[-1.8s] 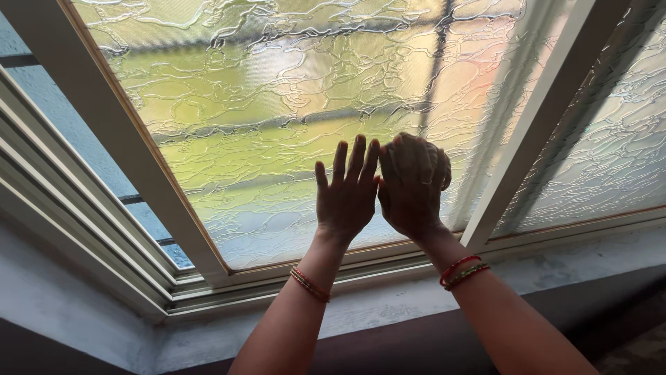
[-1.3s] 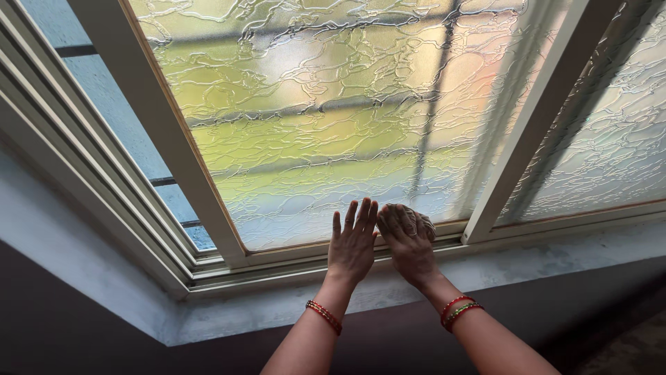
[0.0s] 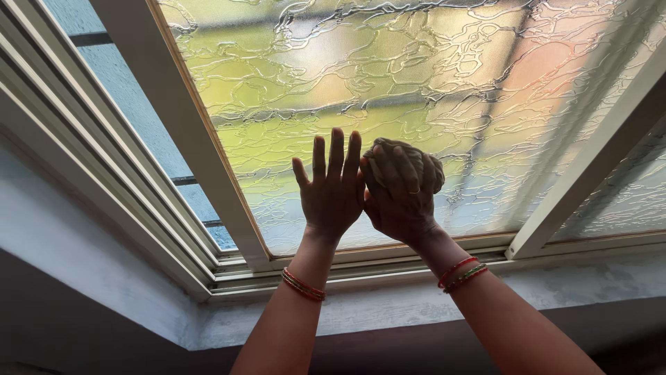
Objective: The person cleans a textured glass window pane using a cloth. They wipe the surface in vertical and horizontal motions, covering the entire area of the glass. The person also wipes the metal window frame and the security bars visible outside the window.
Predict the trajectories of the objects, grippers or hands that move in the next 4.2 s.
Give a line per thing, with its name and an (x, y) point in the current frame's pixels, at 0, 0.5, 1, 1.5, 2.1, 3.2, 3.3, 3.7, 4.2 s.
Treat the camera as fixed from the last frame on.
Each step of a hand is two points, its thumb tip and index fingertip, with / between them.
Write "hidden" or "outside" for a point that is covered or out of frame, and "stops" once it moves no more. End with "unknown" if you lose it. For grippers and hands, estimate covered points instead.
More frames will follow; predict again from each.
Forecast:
bunched grey-brown cloth: (406, 167) (395, 246) (371, 209) (275, 23) (311, 194) (268, 248) (209, 196) (111, 63) (228, 214)
left hand: (363, 167)/(355, 135) (357, 250)/(351, 219) (307, 223)/(268, 183) (241, 95)/(198, 32) (289, 223)/(279, 192) (221, 276)/(182, 233) (187, 252)/(123, 203) (181, 251)/(129, 207) (199, 271)/(152, 224)
right hand: (363, 187)/(363, 159) (378, 267)/(361, 249) (341, 233)/(312, 213) (215, 68)/(194, 6) (277, 206)/(269, 184) (235, 267)/(198, 241) (185, 218)/(131, 189) (94, 111)/(15, 38) (203, 237)/(175, 215)

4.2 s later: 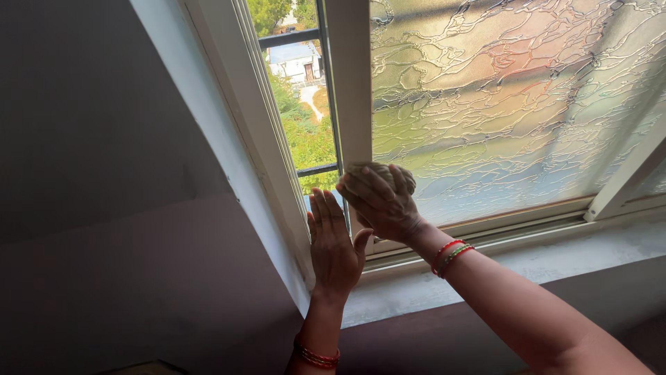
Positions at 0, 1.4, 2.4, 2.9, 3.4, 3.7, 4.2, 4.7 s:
bunched grey-brown cloth: (380, 182) (421, 130) (426, 179) (436, 105) outside outside outside outside
left hand: (371, 229)/(326, 193) (393, 172)/(374, 138) (384, 202)/(374, 170) (384, 123)/(378, 75) outside outside outside outside
right hand: (354, 206)/(338, 186) (384, 160)/(380, 127) (414, 211)/(392, 189) (405, 140)/(396, 100) outside outside outside outside

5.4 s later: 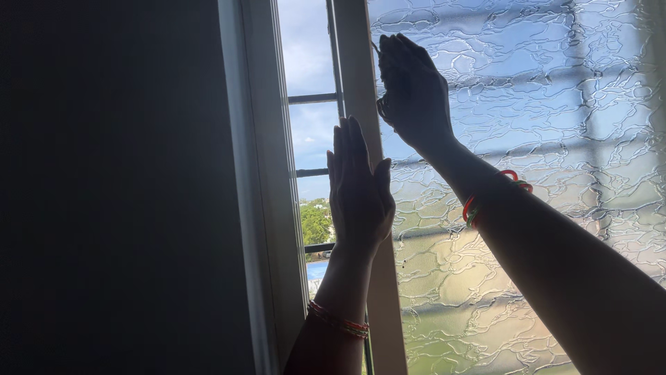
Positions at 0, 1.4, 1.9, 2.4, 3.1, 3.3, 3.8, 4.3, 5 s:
bunched grey-brown cloth: (401, 71) (541, 77) (546, 106) outside (654, 228) (647, 138) (580, 207) (583, 184) (505, 271)
left hand: (386, 158)/(353, 120) (412, 154)/(379, 116) (507, 145)/(481, 105) (532, 150)/(509, 107) (551, 190)/(520, 150) (555, 192)/(523, 152) (541, 198)/(517, 161) (539, 244)/(525, 202) (431, 188)/(409, 152)
right hand: (388, 88)/(380, 55) (517, 92)/(510, 67) (528, 125)/(527, 95) (649, 94)/outside (621, 241)/(621, 211) (613, 145)/(616, 115) (537, 224)/(538, 198) (559, 205)/(552, 174) (477, 301)/(463, 275)

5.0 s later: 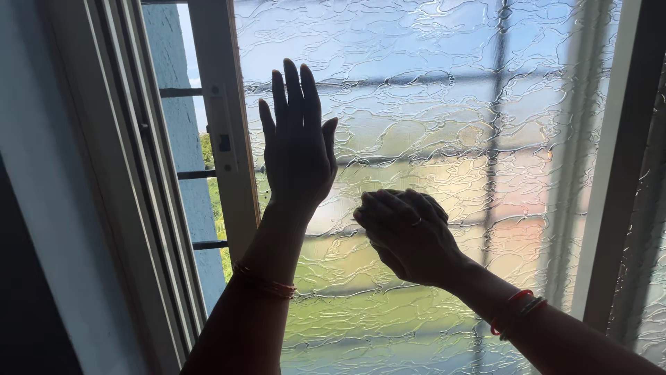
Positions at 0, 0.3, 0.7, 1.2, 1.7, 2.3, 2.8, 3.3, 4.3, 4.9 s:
bunched grey-brown cloth: (404, 211) (434, 223) (392, 63) (343, 211) (426, 195) (281, 141) (304, 317) (273, 202) (397, 140) (427, 287)
left hand: (336, 116)/(305, 68) (357, 168)/(333, 121) (370, 255)/(349, 211) (307, 197)/(274, 152) (340, 233)/(312, 189) (355, 360)/(322, 315) (264, 329)/(213, 281) (269, 349)/(235, 301) (324, 219)/(288, 174) (394, 305)/(384, 268)
right hand: (373, 239)/(359, 216) (416, 254)/(398, 232) (356, 83)/(352, 45) (315, 241)/(295, 214) (399, 210)/(390, 186) (247, 166)/(229, 115) (268, 337)/(250, 318) (246, 237)/(217, 206) (375, 165)/(346, 145) (396, 303)/(391, 275)

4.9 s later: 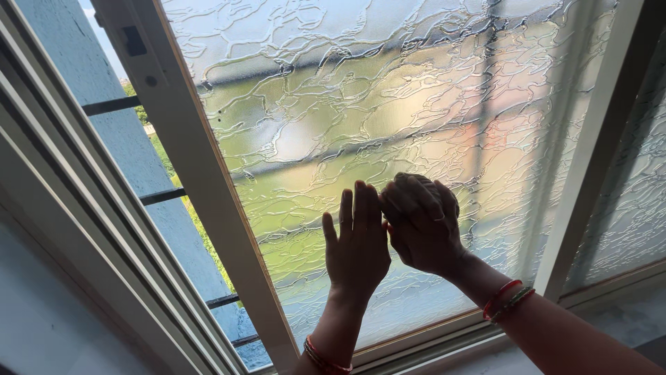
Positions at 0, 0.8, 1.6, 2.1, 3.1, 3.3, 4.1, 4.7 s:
bunched grey-brown cloth: (419, 201) (489, 133) outside (562, 127) (531, 148) (517, 193) (522, 303) (491, 122)
left hand: (383, 223)/(368, 187) (404, 206)/(390, 169) (461, 129)/(455, 83) (474, 198)/(471, 161) (475, 205)/(477, 172) (466, 212)/(473, 179) (505, 327)/(478, 291) (443, 172)/(428, 135)
right hand: (386, 223)/(378, 195) (454, 146)/(456, 116) (542, 9)/outside (520, 155)/(540, 114) (502, 174)/(505, 137) (486, 219)/(490, 186) (513, 319)/(496, 300) (465, 157)/(457, 119)

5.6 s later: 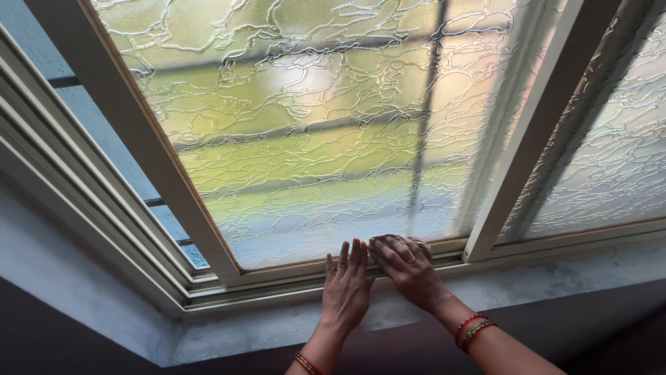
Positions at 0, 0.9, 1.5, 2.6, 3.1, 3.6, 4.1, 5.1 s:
bunched grey-brown cloth: (402, 251) (299, 77) (321, 219) (203, 31) (266, 181) (286, 268) (167, 151) (239, 267)
left hand: (371, 277)/(362, 245) (281, 124)/(250, 80) (303, 236)/(291, 208) (178, 53)/outside (244, 190)/(230, 162) (258, 276)/(251, 248) (128, 132)/(47, 89) (219, 300)/(219, 271)
right hand: (387, 267)/(372, 249) (269, 103)/(256, 69) (302, 231)/(288, 217) (177, 75)/(160, 20) (237, 202)/(232, 178) (270, 287)/(255, 274) (159, 172)/(107, 149) (227, 285)/(208, 271)

